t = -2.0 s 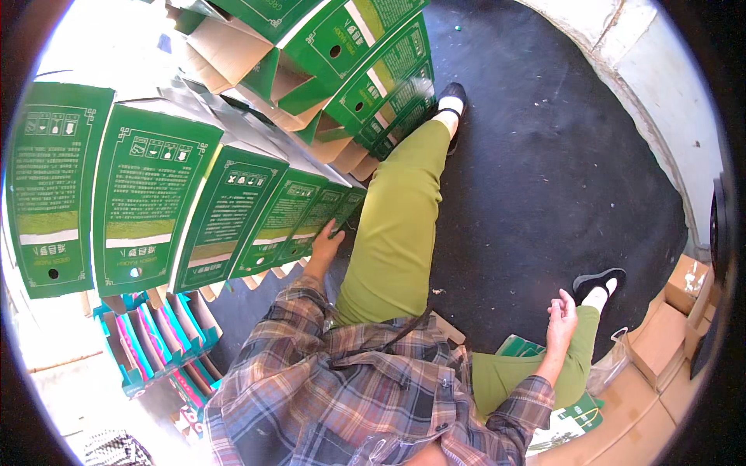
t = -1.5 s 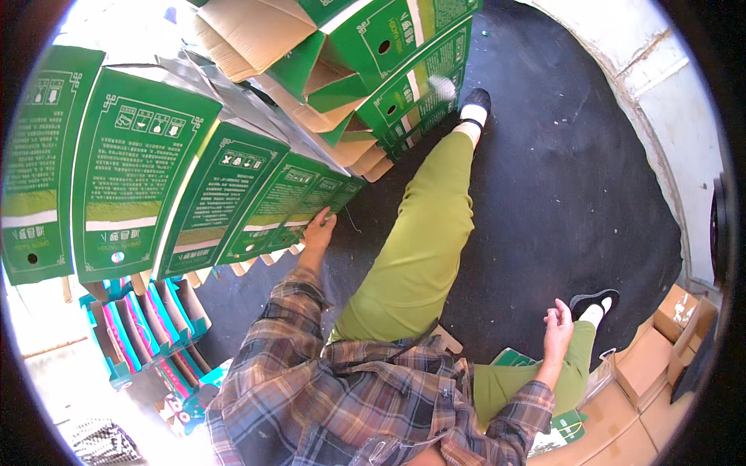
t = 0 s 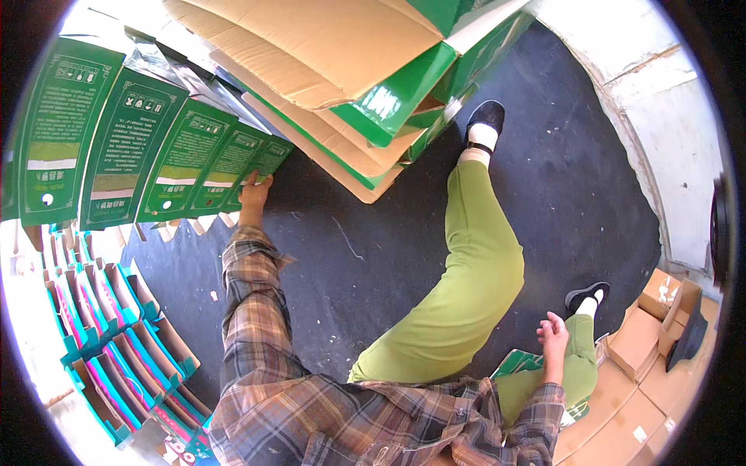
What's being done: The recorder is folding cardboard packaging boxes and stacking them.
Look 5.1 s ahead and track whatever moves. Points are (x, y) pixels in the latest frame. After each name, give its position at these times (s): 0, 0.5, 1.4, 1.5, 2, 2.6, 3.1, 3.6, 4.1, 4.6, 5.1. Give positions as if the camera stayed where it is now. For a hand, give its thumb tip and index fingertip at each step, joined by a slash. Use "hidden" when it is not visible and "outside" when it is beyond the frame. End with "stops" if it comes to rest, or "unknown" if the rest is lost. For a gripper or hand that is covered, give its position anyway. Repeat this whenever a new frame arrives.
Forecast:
stack of green cardboard boxes: (134, 146) (225, 114) stops
stack of green cardboard boxes: (379, 82) (379, 82) (408, 74) (400, 70) (375, 64) (342, 59) (323, 52) (327, 17) (673, 152) stops
green and white box with yellow handle: (569, 414) (569, 414) (569, 414) (569, 414) (569, 414) (569, 414) (569, 414) (569, 414) (569, 414) (569, 414) (541, 412)
left hand: (271, 172)/(255, 166) (312, 204)/(300, 190) (450, 139)/(438, 126) (446, 135)/(434, 124) (424, 109)/(420, 105) (388, 80)/(387, 73) (368, 62)/(364, 55) (384, 84)/(372, 72) (548, 196)/(560, 178) (523, 304)/(537, 293) (522, 285)/(532, 273)

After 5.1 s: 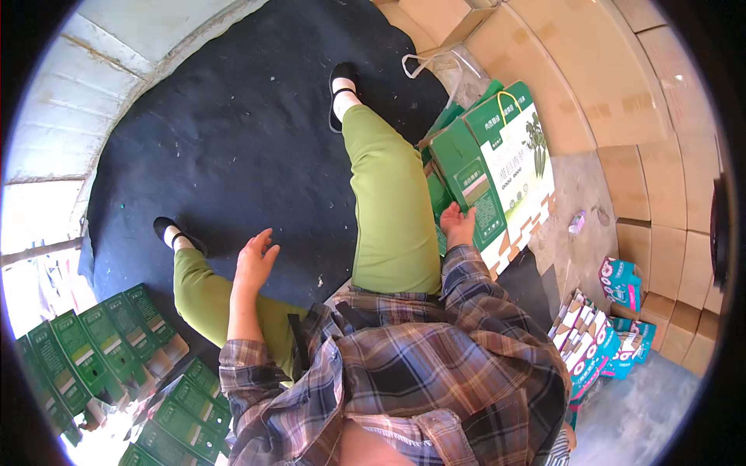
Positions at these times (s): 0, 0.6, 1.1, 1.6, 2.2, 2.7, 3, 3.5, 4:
green and white box with yellow handle: (499, 172) (511, 122) (263, 86) (191, 218) (203, 233) (192, 230) (205, 227) (212, 219) (202, 230)
left hand: (275, 246)/(269, 227) (257, 256)/(250, 240) (187, 252)/(180, 241) (140, 288)/(135, 284) (166, 286)/(156, 283) (173, 295)/(166, 289) (192, 283)/(161, 284) (213, 249)/(178, 219) (213, 260)/(184, 245)
right hand: (476, 204)/(459, 202) (503, 150)/(489, 151) (354, 110)/(348, 101) (300, 145)/(292, 138) (276, 126)/(313, 64) (293, 119)/(277, 75) (299, 116)/(286, 81) (296, 120)/(286, 83) (277, 153)/(248, 133)

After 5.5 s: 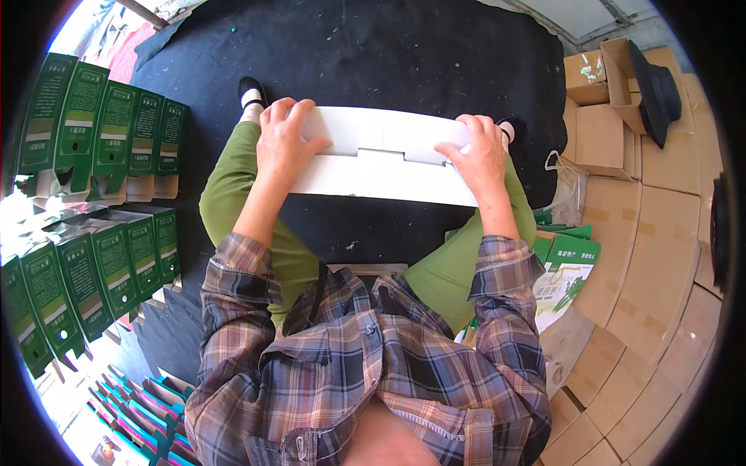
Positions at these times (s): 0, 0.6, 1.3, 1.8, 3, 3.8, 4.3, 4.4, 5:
green and white box with yellow handle: (379, 154) (380, 170) (369, 139) (369, 145) (368, 146) (374, 149) stops
left hand: (321, 137)/(310, 102) (279, 127)/(300, 134) (268, 142)/(278, 134) (267, 130)/(259, 118) (329, 174)/(334, 106) (313, 160)/(301, 122) (294, 146)/(290, 120) (292, 144)/(294, 121) (321, 178)/(324, 133)
right hand: (443, 142)/(462, 117) (486, 139)/(465, 146) (463, 162)/(466, 143) (495, 144)/(476, 142) (453, 153)/(458, 126) (444, 159)/(463, 119) (455, 149)/(459, 128) (445, 163)/(458, 135) (432, 190)/(434, 147)

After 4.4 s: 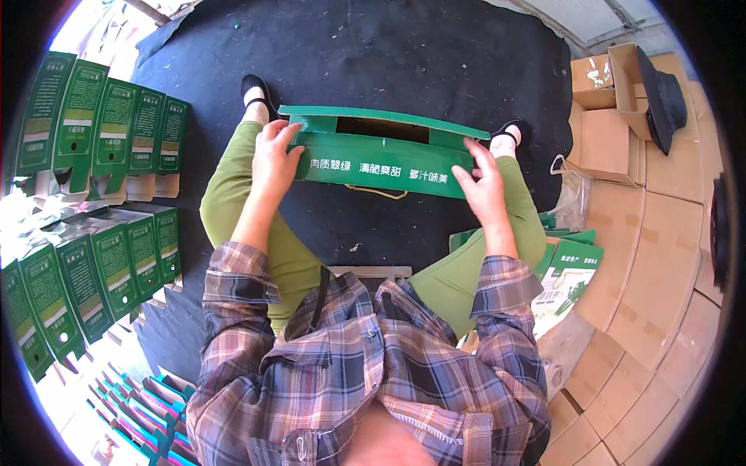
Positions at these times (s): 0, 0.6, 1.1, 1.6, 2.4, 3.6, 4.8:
green and white box with yellow handle: (379, 151) (380, 152) (374, 150) (372, 137) (168, 196) (207, 254) (203, 251)
green and white box with yellow handle: (567, 282) (567, 282) (567, 282) (567, 282) (567, 282) (567, 282) (547, 292)
left hand: (296, 145)/(298, 121) (326, 180)/(330, 135) (337, 178)/(345, 133) (344, 170)/(344, 128) (188, 239)/(189, 230) (227, 290)/(218, 292) (235, 252)/(224, 246)
right hand: (452, 167)/(466, 139) (438, 193)/(441, 150) (434, 191)/(439, 148) (471, 178)/(487, 140) (530, 186)/(535, 169) (553, 213)/(555, 204) (525, 304)/(517, 298)

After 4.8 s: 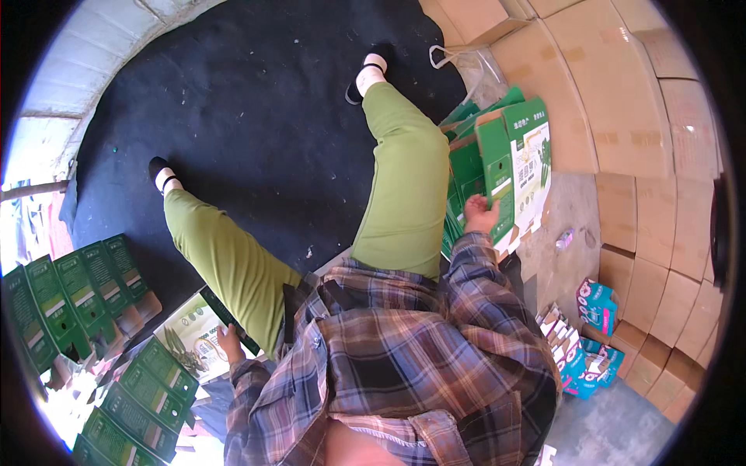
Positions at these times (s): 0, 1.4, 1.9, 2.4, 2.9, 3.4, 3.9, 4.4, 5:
green and white box with yellow handle: (204, 336) (135, 347) stops
green and white box with yellow handle: (513, 175) (196, 149) (191, 156) (228, 158) (243, 167) (248, 174) (247, 172) (207, 168) (207, 166)
left hand: (230, 319)/(221, 320) (100, 229)/(104, 216) (111, 238)/(116, 225) (150, 214)/(147, 207) (195, 229)/(186, 224) (213, 235)/(198, 226) (200, 234)/(186, 226) (149, 224)/(142, 215) (146, 227)/(114, 198)
right hand: (501, 198)/(489, 198) (346, 86)/(337, 72) (346, 47)/(338, 34) (365, 63)/(358, 58) (322, 89)/(364, 32) (343, 81)/(359, 35) (349, 80)/(357, 37) (348, 114)/(328, 73) (346, 117)/(336, 74)

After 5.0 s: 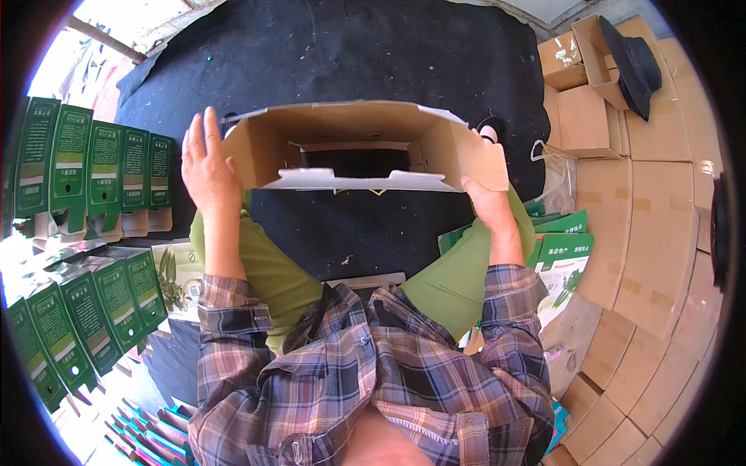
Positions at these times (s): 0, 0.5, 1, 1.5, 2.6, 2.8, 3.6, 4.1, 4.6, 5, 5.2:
green and white box with yellow handle: (359, 149) (347, 163) (348, 156) (352, 158) (356, 173) (364, 197) (358, 161) (356, 178) (360, 177) stops
left hand: (225, 154)/(214, 105) (301, 206)/(298, 159) (199, 216)/(186, 176) (303, 186)/(288, 155) (285, 185)/(266, 161) (240, 168)/(248, 167) (257, 169)/(272, 164) (260, 170)/(269, 166) (279, 176)/(266, 149) (285, 184)/(279, 146) (296, 193)/(289, 153)
right hand: (467, 173)/(478, 133) (448, 178)/(458, 136) (446, 165)/(442, 138) (441, 167)/(440, 143) (462, 154)/(465, 139) (464, 148)/(451, 154) (461, 152)/(452, 147) (452, 161)/(444, 157) (454, 151)/(454, 141) (446, 158)/(447, 138) (444, 162)/(442, 144)

